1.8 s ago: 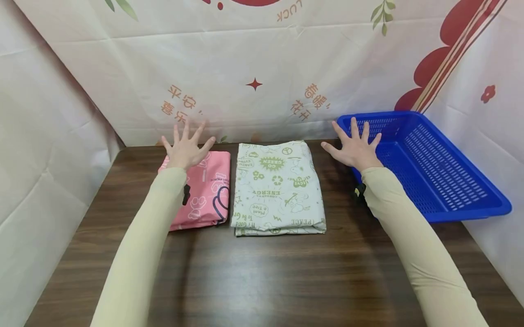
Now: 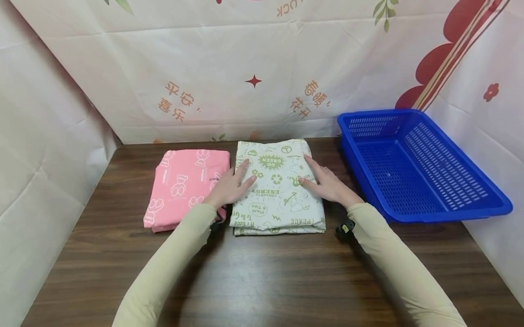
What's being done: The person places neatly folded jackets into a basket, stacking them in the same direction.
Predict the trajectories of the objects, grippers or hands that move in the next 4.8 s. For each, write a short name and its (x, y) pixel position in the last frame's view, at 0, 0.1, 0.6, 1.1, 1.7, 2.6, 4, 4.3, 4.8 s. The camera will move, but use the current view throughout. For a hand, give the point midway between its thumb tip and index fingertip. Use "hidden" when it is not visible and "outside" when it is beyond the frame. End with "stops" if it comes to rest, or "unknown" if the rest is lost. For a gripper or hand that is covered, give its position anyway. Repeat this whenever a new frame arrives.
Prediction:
folded white jacket with green print: (277, 186) (276, 186) (277, 187) (278, 188) (277, 187) (315, 169) (408, 145) (417, 148) (414, 162)
left hand: (260, 167) (259, 166) (257, 166) (257, 174) (253, 173) (287, 151) (373, 129) (386, 133) (384, 145)
right hand: (311, 167) (311, 168) (313, 170) (316, 173) (321, 171) (367, 152) (453, 121) (462, 125) (451, 144)

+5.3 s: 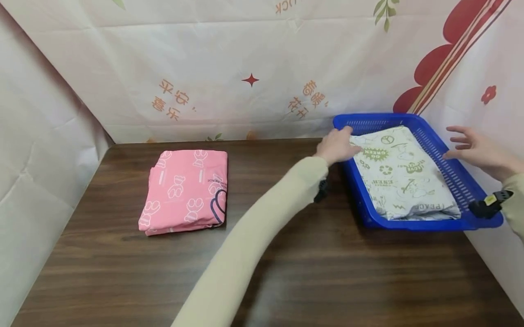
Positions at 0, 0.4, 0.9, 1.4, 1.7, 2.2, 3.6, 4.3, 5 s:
left hand: (364, 140) (314, 145) (286, 142) (272, 143) (265, 144) (249, 155) (172, 174) (164, 178) (170, 183)
right hand: (452, 139) (415, 140) (383, 141) (367, 142) (354, 143) (328, 155) (273, 188) (264, 189) (254, 189)

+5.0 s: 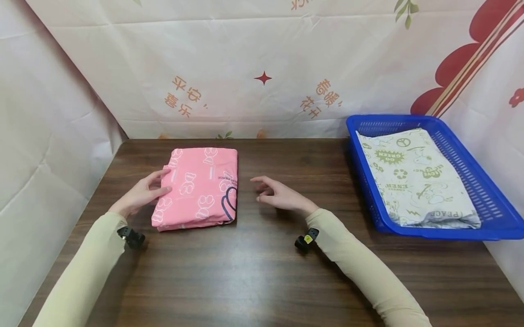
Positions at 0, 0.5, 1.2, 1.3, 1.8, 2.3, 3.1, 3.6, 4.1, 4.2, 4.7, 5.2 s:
folded pink jacket with white print: (198, 187) (210, 191) (219, 196) (219, 196) (223, 200) (234, 198) (259, 187) (267, 188) (277, 187) (281, 185) (300, 187) (325, 185)
left hand: (179, 179) (189, 185) (196, 190) (197, 191) (202, 195) (211, 191) (235, 176) (244, 174) (252, 173) (256, 173) (271, 172) (295, 169)
right hand: (262, 189) (252, 181) (254, 183) (255, 183) (259, 189) (271, 188) (298, 179) (308, 182) (318, 179) (322, 178) (342, 178) (368, 175)

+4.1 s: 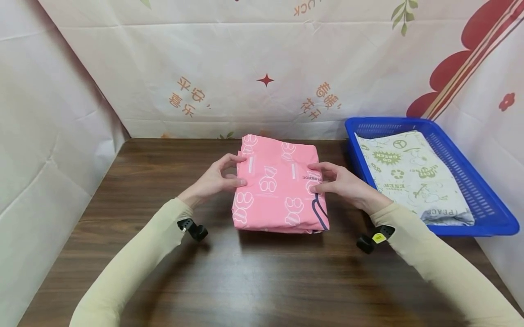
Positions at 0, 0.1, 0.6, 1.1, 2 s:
folded pink jacket with white print: (279, 184) (283, 183) (302, 185) (326, 182) (383, 170)
left hand: (255, 171) (258, 171) (273, 170) (296, 167) (352, 155)
right hand: (319, 177) (322, 176) (341, 176) (367, 173) (422, 162)

